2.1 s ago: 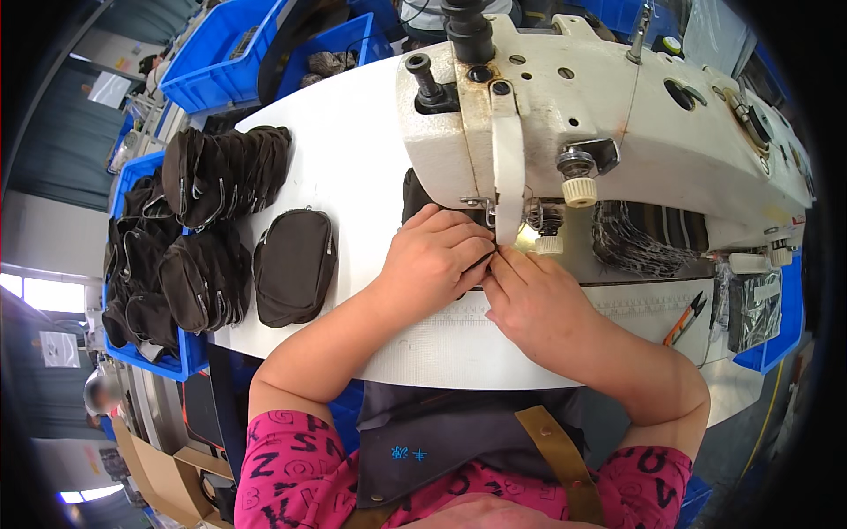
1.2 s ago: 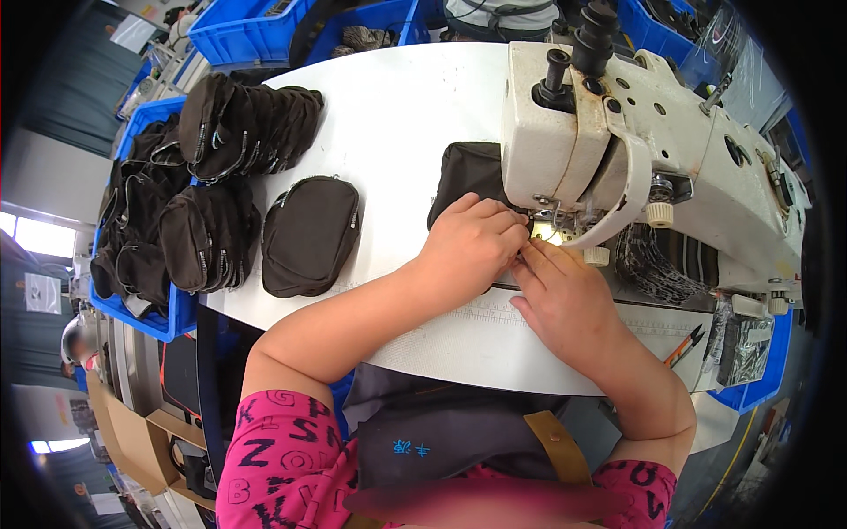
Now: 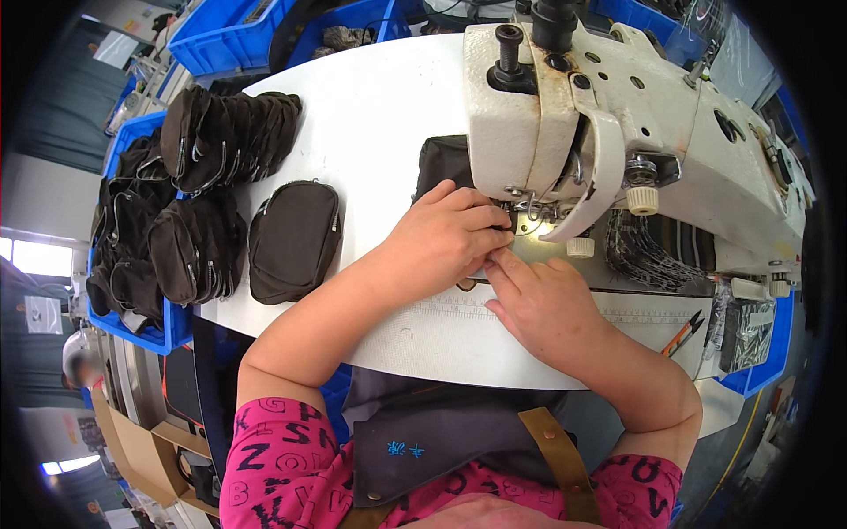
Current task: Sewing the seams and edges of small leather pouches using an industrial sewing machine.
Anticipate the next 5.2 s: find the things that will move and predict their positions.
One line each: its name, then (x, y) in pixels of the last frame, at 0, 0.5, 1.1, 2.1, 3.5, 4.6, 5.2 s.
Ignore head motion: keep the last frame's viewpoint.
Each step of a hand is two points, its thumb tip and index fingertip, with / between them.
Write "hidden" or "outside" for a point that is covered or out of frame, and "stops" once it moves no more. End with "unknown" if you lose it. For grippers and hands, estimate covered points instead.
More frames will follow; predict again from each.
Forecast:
black zippered pouch: (449, 172) (449, 174) (450, 175) (440, 179) (434, 177) (439, 197) (435, 197)
left hand: (484, 257)/(504, 238) (490, 252)/(509, 227) (484, 250)/(503, 228) (485, 250)/(508, 219) (473, 234)/(494, 208) (465, 268)/(497, 250) (483, 263)/(493, 253)
right hand: (498, 308)/(493, 266) (503, 303)/(500, 260) (497, 300)/(499, 259) (499, 300)/(499, 259) (487, 307)/(476, 263) (489, 313)/(488, 278) (498, 319)/(498, 284)

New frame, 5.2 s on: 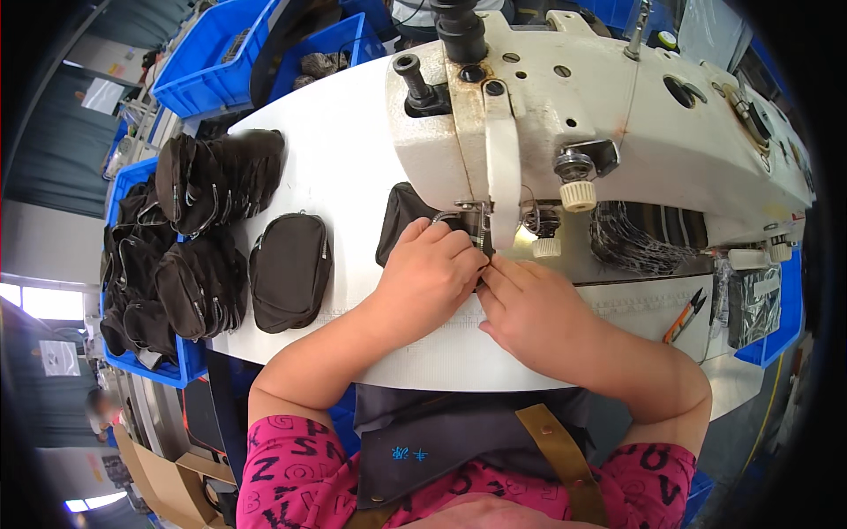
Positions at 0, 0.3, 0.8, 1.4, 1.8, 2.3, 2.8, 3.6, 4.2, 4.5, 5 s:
black zippered pouch: (416, 214) (419, 220) (423, 220) (428, 224) (424, 220) (427, 226) (428, 231) (429, 231) (426, 206) stops
left hand: (470, 272)/(478, 261) (471, 282)/(479, 268) (474, 278)/(490, 258) (473, 279)/(489, 256) (468, 275)/(481, 255) (470, 285)/(487, 265) (472, 288)/(492, 263) (475, 289)/(487, 261) (476, 257)/(486, 235) (477, 260)/(483, 242) (475, 265)/(482, 248)
right hand: (492, 325)/(488, 291) (495, 326)/(488, 291) (492, 336)/(491, 292) (498, 329)/(492, 292) (492, 306)/(486, 283) (501, 310)/(500, 301) (503, 313)/(504, 307) (507, 314)/(506, 307) (508, 280)/(505, 271) (513, 286)/(502, 269) (519, 295)/(505, 271)

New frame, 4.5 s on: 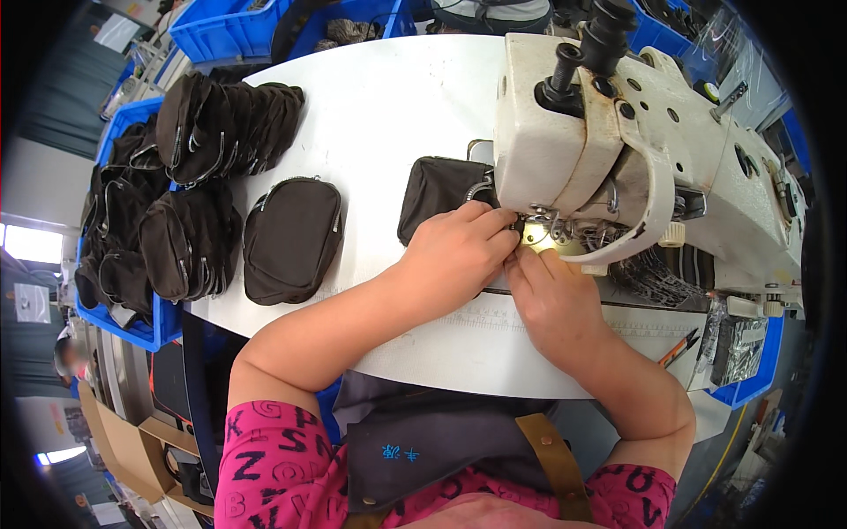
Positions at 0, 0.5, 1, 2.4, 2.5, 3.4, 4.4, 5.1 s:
black zippered pouch: (450, 194) (448, 198) (445, 195) (422, 181) (424, 184) (427, 183) (438, 196) (434, 197)
left hand: (494, 259)/(505, 242) (491, 264)/(502, 248) (496, 257)/(508, 235) (479, 228)/(492, 221) (482, 234)/(491, 225) (492, 244)/(502, 233) (494, 251)/(510, 230) (491, 254)/(506, 237)
right hand: (525, 291)/(518, 273) (528, 301)/(520, 275) (533, 282)/(528, 272) (518, 279)/(504, 240) (517, 278)/(504, 240) (518, 278)/(508, 253) (533, 273)/(520, 244) (533, 277)/(518, 242)

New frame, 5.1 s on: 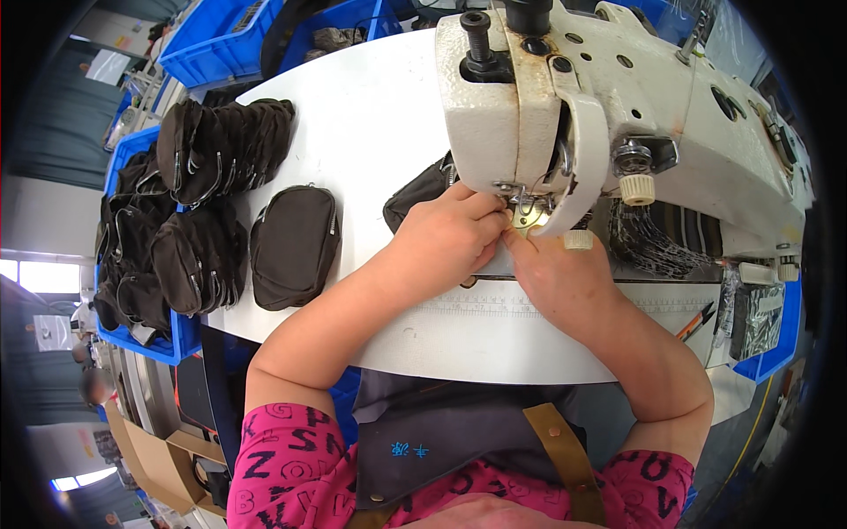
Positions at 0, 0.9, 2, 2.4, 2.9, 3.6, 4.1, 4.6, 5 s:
black zippered pouch: (426, 190) (447, 225) (441, 233) (439, 232) (403, 229) (405, 227) (409, 220) (424, 202) (438, 204)
left hand: (488, 241)/(502, 223) (493, 233)/(504, 212) (496, 226)/(492, 217) (499, 226)/(493, 213) (495, 221)/(481, 209) (494, 208)/(489, 206) (492, 230)/(494, 220) (496, 242)/(506, 225) (507, 245)/(508, 221)
right hand: (534, 261)/(515, 227) (536, 253)/(523, 227) (535, 256)/(532, 251) (532, 247)/(534, 250) (534, 242)/(533, 241) (540, 237)/(540, 240) (549, 246)/(547, 245) (533, 231)/(539, 232) (540, 226)/(532, 220)

